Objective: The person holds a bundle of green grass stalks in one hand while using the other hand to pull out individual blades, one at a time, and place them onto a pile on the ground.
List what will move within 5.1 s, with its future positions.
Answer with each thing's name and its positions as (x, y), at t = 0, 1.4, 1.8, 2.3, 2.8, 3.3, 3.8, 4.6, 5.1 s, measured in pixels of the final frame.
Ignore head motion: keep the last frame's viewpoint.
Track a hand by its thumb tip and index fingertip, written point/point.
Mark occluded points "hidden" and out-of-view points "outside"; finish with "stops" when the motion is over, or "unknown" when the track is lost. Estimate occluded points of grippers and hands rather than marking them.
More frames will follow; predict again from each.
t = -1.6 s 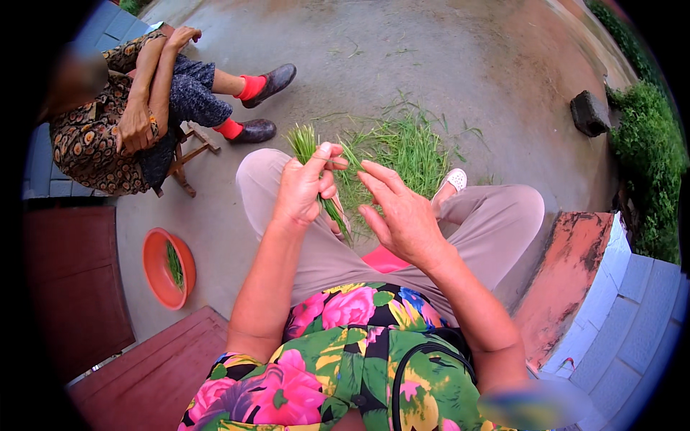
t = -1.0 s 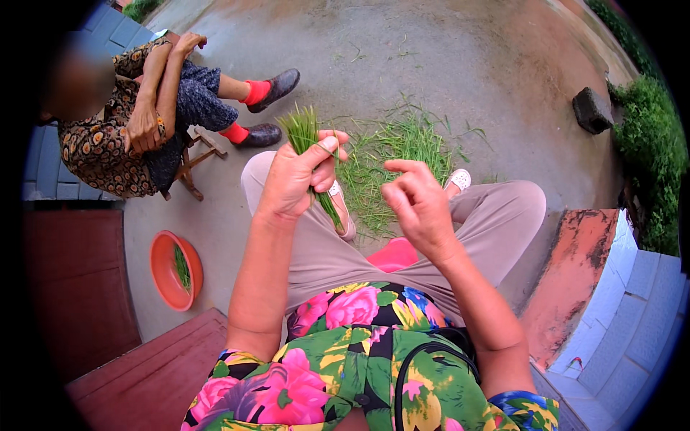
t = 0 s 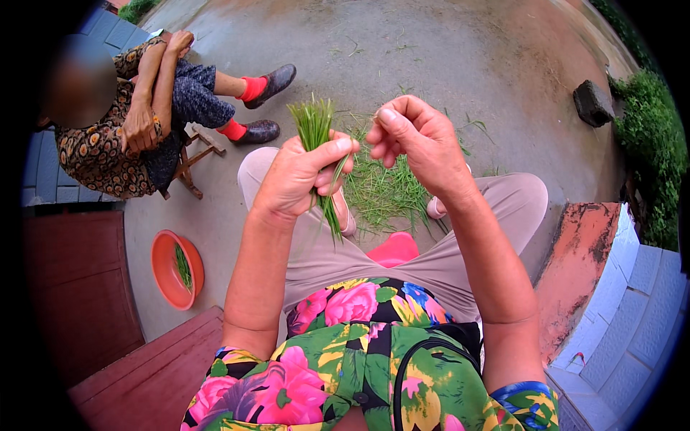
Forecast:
bundle of green grass stalks: (319, 162) (320, 163) (320, 164) (315, 165) (318, 165) (314, 160) (306, 153) (291, 144) (265, 139)
single green grass stalk: (343, 162) (349, 157) (350, 157) (349, 154) (348, 151) (347, 148) (350, 145) (341, 139) (409, 150)
left hand: (346, 142)/(351, 147) (348, 142)/(352, 150) (346, 144)/(348, 156) (345, 150)/(347, 155) (346, 144)/(348, 147) (340, 132)/(343, 134) (331, 124)/(332, 124) (316, 115)/(317, 115) (273, 109)/(276, 102)
right hand: (384, 111)/(378, 124) (362, 134)/(364, 145) (363, 134)/(371, 150) (383, 118)/(388, 133) (367, 125)/(367, 133) (386, 116)/(390, 134) (375, 134)/(370, 150) (356, 149)/(354, 157) (379, 123)/(369, 130)

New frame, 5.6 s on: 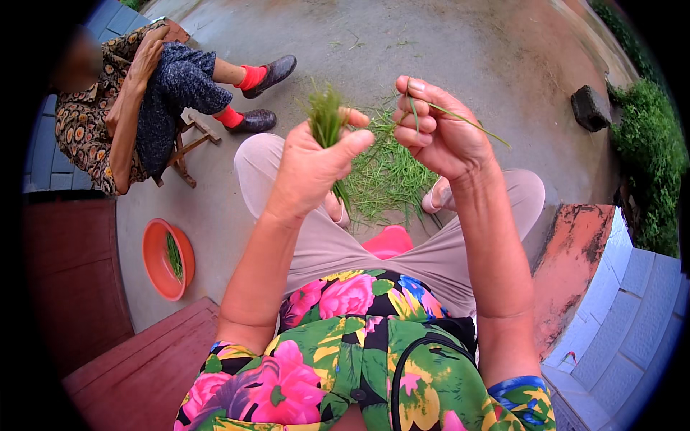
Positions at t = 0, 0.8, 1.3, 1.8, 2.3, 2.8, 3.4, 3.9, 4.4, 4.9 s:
bundle of green grass stalks: (329, 140) (326, 151) (325, 150) (320, 153) (321, 147) (320, 146) (323, 147) (319, 145) (322, 145) (309, 146)
single green grass stalk: (442, 110) (434, 147) (359, 140) (351, 150) (349, 147) (364, 138) (360, 142) (354, 136) (356, 139) (401, 106)
left hand: (362, 136)/(361, 127) (357, 129)/(362, 136) (360, 136)/(351, 140) (350, 130)/(355, 139) (348, 122)/(353, 132) (345, 119)/(360, 129) (356, 126)/(362, 133) (344, 119)/(357, 128) (351, 122)/(358, 132) (338, 126)/(345, 135)
right hand: (416, 83)/(399, 86) (405, 97)/(401, 109) (380, 111)/(381, 122) (396, 97)/(393, 108) (377, 105)/(372, 104) (380, 97)/(375, 108) (370, 106)/(370, 124) (375, 127)/(380, 122) (364, 114)/(363, 119) (408, 82)/(409, 88)

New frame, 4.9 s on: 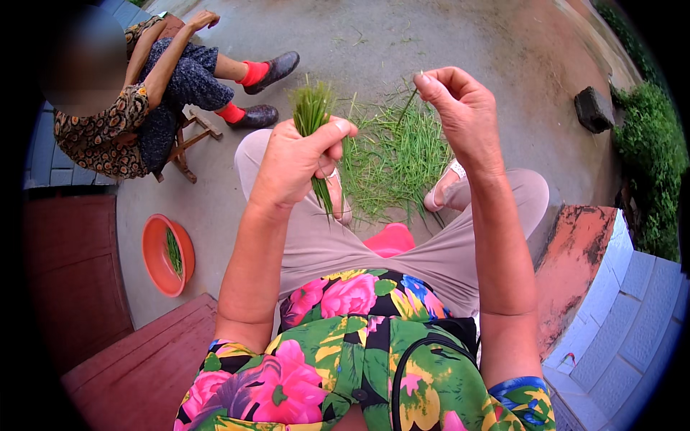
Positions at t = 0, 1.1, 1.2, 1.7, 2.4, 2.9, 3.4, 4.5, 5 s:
bundle of green grass stalks: (314, 143) (305, 134) (303, 135) (301, 134) (287, 129) (271, 126) (256, 125) (306, 121) (304, 83)
single green grass stalk: (408, 105) (345, 123) (345, 124) (337, 123) (332, 122) (321, 120) (318, 116) hidden hidden
left hand: (344, 123)/(350, 133) (331, 104)/(336, 106) (332, 105)/(334, 107) (333, 105)/(329, 106) (315, 101)/(314, 103) (297, 99)/(297, 99) (275, 95)/(277, 95) (310, 94)/(330, 96) (306, 56)/(321, 56)
right hand: (416, 80)/(416, 86) (380, 112)/(364, 139) (374, 115)/(358, 143) (354, 153)/(362, 143) (368, 133)/(364, 142) (355, 143)/(343, 155) (372, 146)/(368, 154) (379, 166)/(379, 161) (371, 194)/(375, 191)

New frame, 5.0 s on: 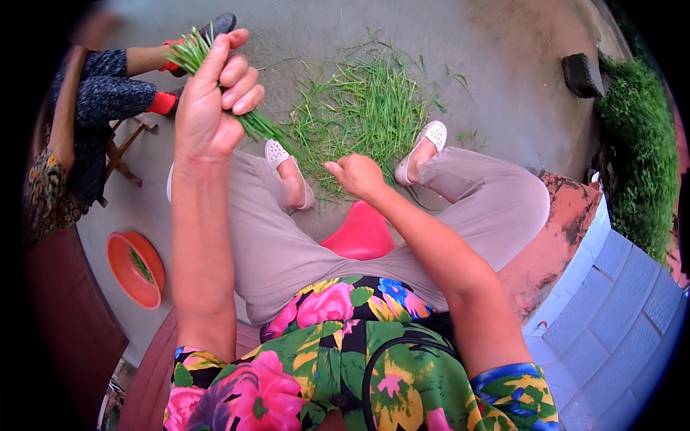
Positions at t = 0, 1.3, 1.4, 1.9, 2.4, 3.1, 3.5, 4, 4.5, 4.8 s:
bundle of green grass stalks: (221, 88) (242, 65) (247, 69) (293, 142) (292, 205) (295, 210) (274, 210) (228, 187) (195, 190) (216, 198)
single green grass stalk: hidden (397, 109) (401, 105) (386, 143) (360, 204) (355, 197) (345, 209) (311, 177) (247, 167) hidden
left hand: (218, 42)/(242, 36) (238, 39)/(257, 42) (257, 44)/(279, 38) (331, 106)/(346, 107) (343, 170)/(353, 170) (342, 169)/(349, 168) (306, 159)/(323, 156) (236, 131)/(262, 125) (182, 137)/(206, 128) (194, 144)/(216, 136)
right hand: (335, 181)/(339, 174) (401, 102)/(395, 102) (408, 93)/(400, 92) (397, 112)/(370, 122) (387, 165)/(346, 200) (376, 178)/(359, 185) (371, 179)/(352, 198) (350, 196)/(345, 212) (361, 164)/(354, 175) (339, 167)/(333, 171)

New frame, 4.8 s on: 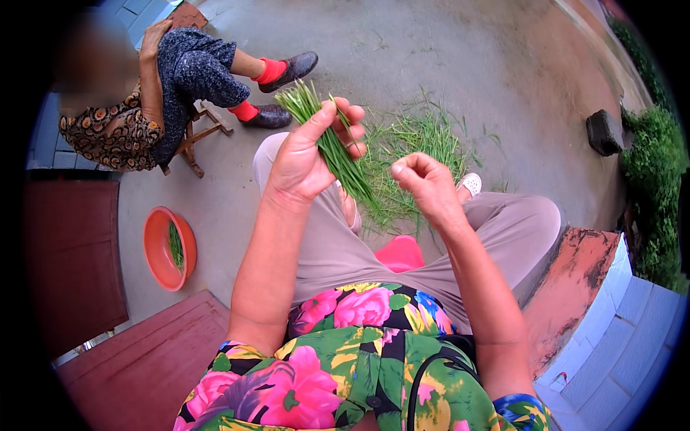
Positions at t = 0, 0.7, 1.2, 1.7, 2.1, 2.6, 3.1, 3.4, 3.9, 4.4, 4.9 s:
bundle of green grass stalks: (327, 140) (342, 125) (346, 103) (356, 95) (355, 94) (356, 90) (368, 111) (382, 122) (406, 153) (398, 158) (394, 168)
single green grass stalk: hidden hidden hidden hidden hidden (428, 156) (467, 129) (471, 110) (444, 124) (434, 144) (434, 154)
left hand: (327, 103)/(344, 101) (345, 91)/(365, 93) (350, 84)/(365, 88) (349, 87)/(364, 94) (349, 87)/(362, 96) (350, 85)/(363, 94) (385, 93)/(392, 98) (405, 106)/(411, 109) (438, 146)/(432, 149) (428, 156)/(421, 160) (425, 159)/(420, 166)
right hand: (401, 162)/(396, 168) (385, 176)/(384, 173) (412, 177)/(413, 182) (414, 170)/(416, 164) (431, 155)/(435, 159) (429, 153)/(432, 157) (467, 124)/(466, 128) (475, 111)/(471, 116) (453, 125)/(446, 130) (457, 120)/(451, 128) (485, 119)/(475, 133)

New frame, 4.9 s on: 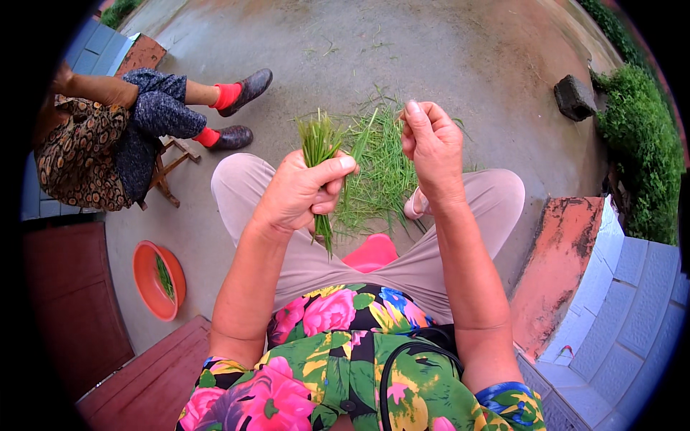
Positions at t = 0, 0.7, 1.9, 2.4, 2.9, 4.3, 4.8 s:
bundle of green grass stalks: (320, 175) (307, 170) (308, 178) (289, 166) (304, 168) (296, 179) (301, 180)
single green grass stalk: (358, 153) (332, 174) (340, 161) (353, 149) (343, 165) (343, 153) (336, 174)
left hand: (349, 160)/(347, 167) (335, 154)/(334, 161) (331, 153)/(336, 167) (321, 142)/(330, 143) (337, 151)/(333, 157) (323, 154)/(333, 157) (328, 151)/(339, 159)
right hand: (411, 105)/(404, 122) (421, 103)/(417, 121) (367, 120)/(354, 121) (358, 122)/(360, 133) (351, 134)/(351, 144) (348, 123)/(352, 138) (340, 127)/(344, 143)

